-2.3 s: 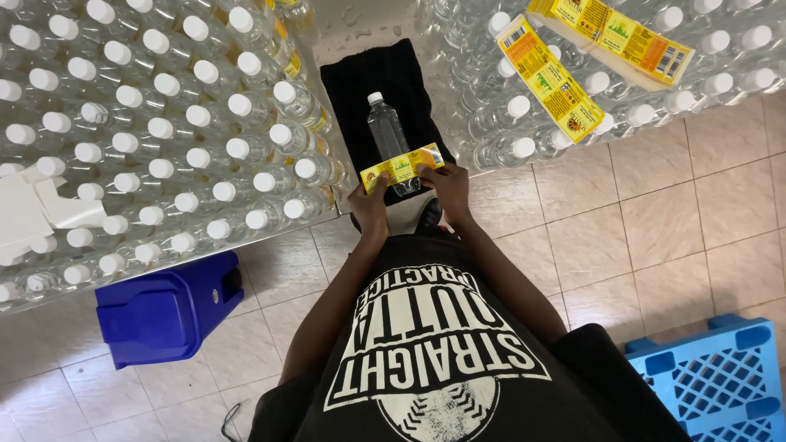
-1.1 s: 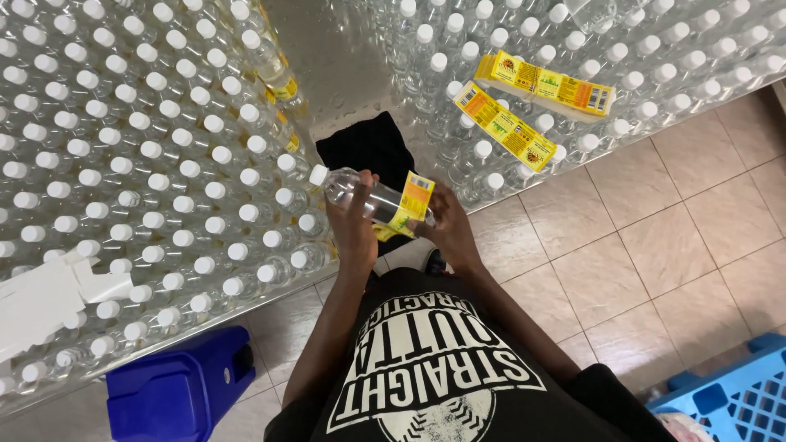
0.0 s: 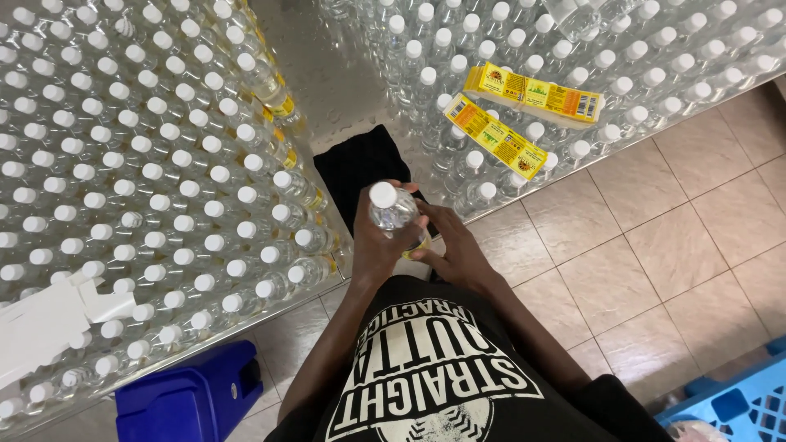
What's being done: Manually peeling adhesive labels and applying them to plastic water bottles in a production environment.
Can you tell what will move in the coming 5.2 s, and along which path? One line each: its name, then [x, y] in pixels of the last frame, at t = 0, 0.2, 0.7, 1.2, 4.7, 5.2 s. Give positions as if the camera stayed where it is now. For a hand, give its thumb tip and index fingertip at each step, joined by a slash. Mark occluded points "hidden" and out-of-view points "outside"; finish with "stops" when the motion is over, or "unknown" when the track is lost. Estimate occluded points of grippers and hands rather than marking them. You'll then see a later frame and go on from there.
clear water bottle with white cap: [393, 215] [418, 212] [470, 192] [448, 270] hidden hidden
yellow bottle label: [414, 247] [413, 228] [412, 178] [411, 230] hidden hidden
clear water bottle with white cap: hidden hidden hidden hidden [373, 181] [377, 197]
left hand: [429, 220]/[397, 182] [452, 226]/[411, 173] [433, 216]/[418, 188] [431, 243]/[413, 215] unknown
right hand: [411, 249]/[417, 204] [415, 232]/[427, 196] [433, 210]/[475, 172] [427, 276]/[434, 239] [357, 142]/[371, 129] [352, 174]/[364, 154]

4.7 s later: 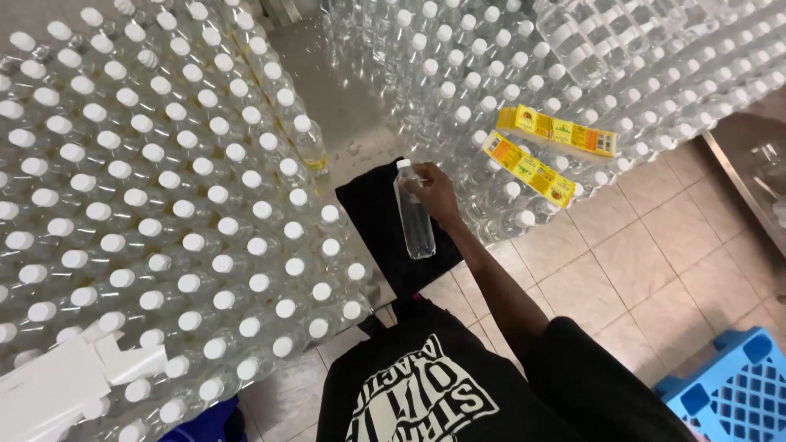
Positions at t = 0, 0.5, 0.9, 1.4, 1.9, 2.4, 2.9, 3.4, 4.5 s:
clear water bottle with white cap: [414, 211] [411, 227] [417, 224] stops
yellow bottle label: hidden hidden [540, 163] [538, 162] [541, 164] [567, 168] [523, 211] [516, 229] [508, 249]
white label backing strip: hidden hidden hidden hidden hidden hidden [518, 211] [512, 228] [503, 249]
right hand: [402, 173]/[412, 160] [388, 203]/[397, 184] [520, 178]/[514, 160] [549, 181]/[546, 180] [553, 188]/[558, 185] [587, 177]/[590, 175] [541, 217]/[548, 203] [501, 233]/[508, 212] [540, 220]/[534, 208]

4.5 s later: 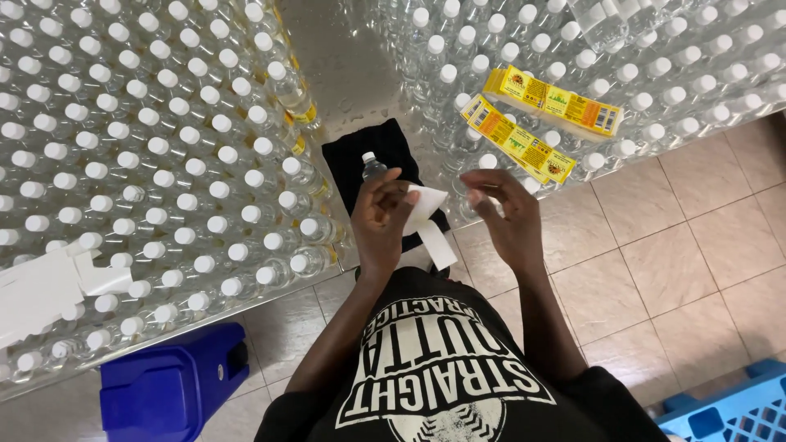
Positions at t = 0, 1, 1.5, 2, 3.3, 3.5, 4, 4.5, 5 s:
yellow bottle label: [425, 221] [419, 221] [400, 193] [394, 205] [402, 207] [396, 211] stops
white label backing strip: [425, 221] [394, 226] [187, 236] hidden hidden hidden hidden hidden hidden
left hand: [412, 193]/[393, 169] [374, 221]/[390, 214] [112, 260]/[124, 246] unknown
right hand: [464, 194]/[463, 180] [403, 228]/[398, 217] [454, 196]/[460, 184] [428, 203]/[422, 190] [419, 204]/[421, 206] [412, 205]/[416, 203] [412, 207]/[418, 203] [412, 208]/[421, 202] [409, 213]/[416, 208]

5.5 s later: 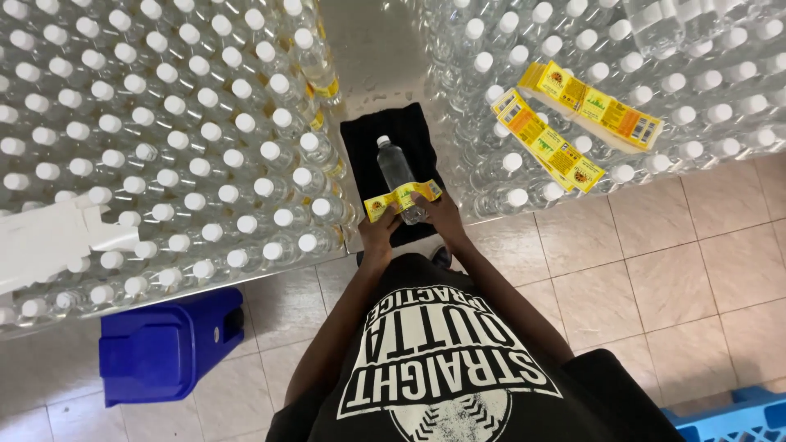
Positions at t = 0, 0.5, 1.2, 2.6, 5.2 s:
clear water bottle with white cap: [399, 178] [404, 171] [389, 189] [492, 192] [326, 96]
yellow bottle label: [403, 199] [429, 199] [418, 222] [431, 169] hidden
left hand: [397, 201]/[392, 206] [378, 190]/[374, 169] [409, 178]/[379, 160] [450, 216]/[446, 189] [396, 250]/[396, 228]
right hand: [407, 194]/[421, 189] [429, 215]/[443, 177] [409, 223]/[431, 176] [459, 200]/[509, 168] unknown

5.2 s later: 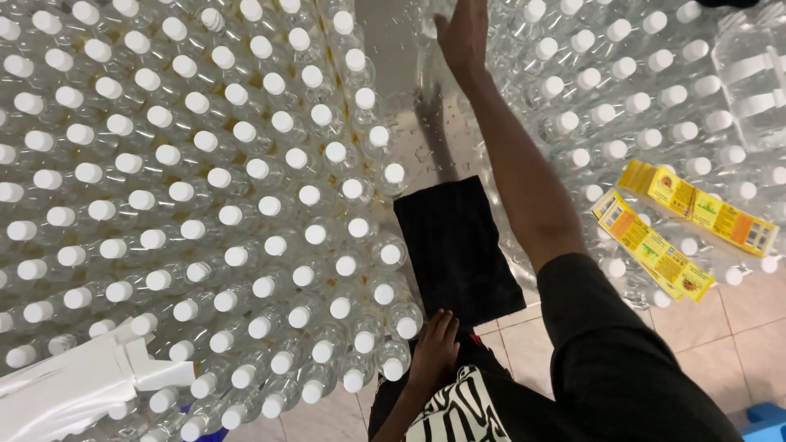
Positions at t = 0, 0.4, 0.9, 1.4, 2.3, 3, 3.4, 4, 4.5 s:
clear water bottle with white cap: hidden [514, 251] [549, 348] [486, 282] stops
yellow bottle label: hidden hidden hidden hidden [654, 254] [670, 321] [617, 373] [598, 363] [573, 369]
white label backing strip: hidden hidden hidden hidden hidden [647, 304] [596, 355] [579, 348] [557, 355]
left hand: [458, 342]/[457, 317] [480, 255]/[462, 225] [501, 241]/[487, 210] [476, 338]/[470, 311] [450, 386]/[427, 372] [531, 381]/[513, 370] [583, 362]/[570, 331] [579, 366]/[560, 340] [555, 345]/[527, 318]

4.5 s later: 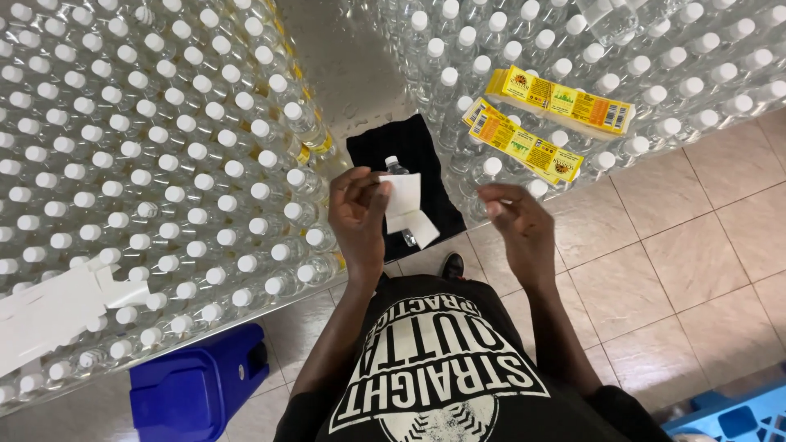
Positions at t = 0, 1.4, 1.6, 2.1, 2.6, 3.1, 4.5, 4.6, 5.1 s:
yellow bottle label: [408, 209] [361, 218] [372, 196] [369, 201] [342, 223] [359, 241] [426, 203] [416, 210] [414, 214]
white label backing strip: [408, 209] [257, 239] [121, 266] [16, 322] [10, 332] [10, 332] hidden hidden hidden
left hand: [383, 185]/[364, 171] [189, 251]/[208, 236] [29, 297]/[51, 276] outside [228, 299]/[226, 279] [359, 253]/[345, 225] [427, 243]/[426, 234] [412, 227]/[408, 221] [404, 213]/[401, 220]
right hand: [483, 207]/[479, 197] [411, 213]/[408, 209] [425, 202]/[426, 193] [402, 206]/[406, 201] [363, 230]/[366, 210] [375, 250]/[366, 227] [433, 203]/[448, 206] [428, 208]/[437, 206] [427, 206]/[433, 206]

